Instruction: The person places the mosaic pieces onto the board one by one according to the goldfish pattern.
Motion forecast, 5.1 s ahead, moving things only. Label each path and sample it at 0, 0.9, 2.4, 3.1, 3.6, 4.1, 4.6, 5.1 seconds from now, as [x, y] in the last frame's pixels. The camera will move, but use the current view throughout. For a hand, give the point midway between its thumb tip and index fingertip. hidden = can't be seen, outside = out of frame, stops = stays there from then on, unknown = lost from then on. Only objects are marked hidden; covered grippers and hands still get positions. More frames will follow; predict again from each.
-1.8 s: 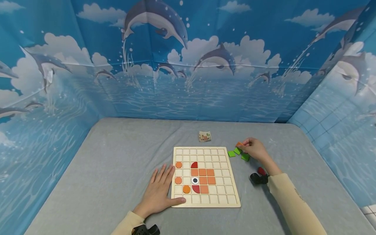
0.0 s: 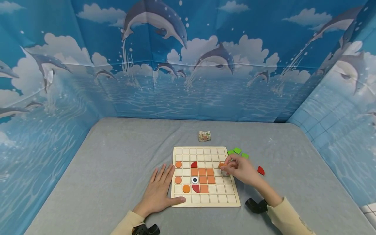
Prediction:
orange square tile: [222, 166] [214, 183] [212, 189] stops
right hand: [229, 168] [221, 185] [219, 188] [219, 189] [220, 187] [241, 171] [259, 166] [263, 169]

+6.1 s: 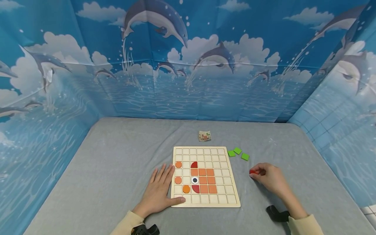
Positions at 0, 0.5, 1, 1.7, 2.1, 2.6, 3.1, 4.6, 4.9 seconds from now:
red quarter-circle tile: [253, 172] [243, 176] [231, 183] [222, 188] stops
right hand: [256, 175] [249, 177] [238, 181] [230, 187] [228, 188] [228, 189] [227, 189] [235, 156] [236, 153]

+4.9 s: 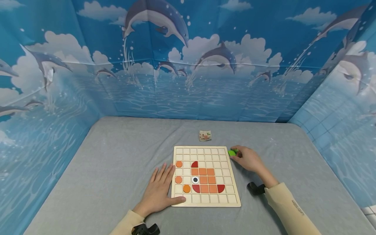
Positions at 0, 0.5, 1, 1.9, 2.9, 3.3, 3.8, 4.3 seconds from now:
green square tile: [232, 153] [233, 156] [235, 159] [228, 156] [216, 157] stops
right hand: [237, 153] [238, 157] [241, 160] [235, 155] [223, 156] [222, 157] [222, 158] [230, 154]

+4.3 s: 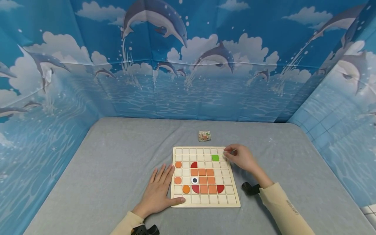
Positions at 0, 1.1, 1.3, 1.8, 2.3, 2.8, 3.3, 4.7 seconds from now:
green square tile: hidden [237, 150] [236, 152] [235, 155] [232, 156] [221, 164] [217, 164] [216, 164]
right hand: [230, 153] [245, 152] [244, 153] [242, 155] [240, 156] [228, 163] [225, 163] [223, 163]

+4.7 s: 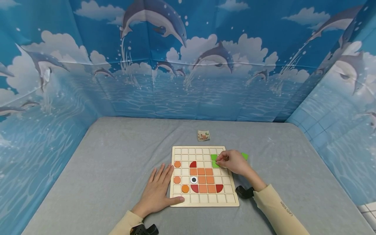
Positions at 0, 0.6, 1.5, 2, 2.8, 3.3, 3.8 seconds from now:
right hand: [222, 163] [225, 162] [242, 156] [248, 155] [249, 158] [249, 159] [246, 160]

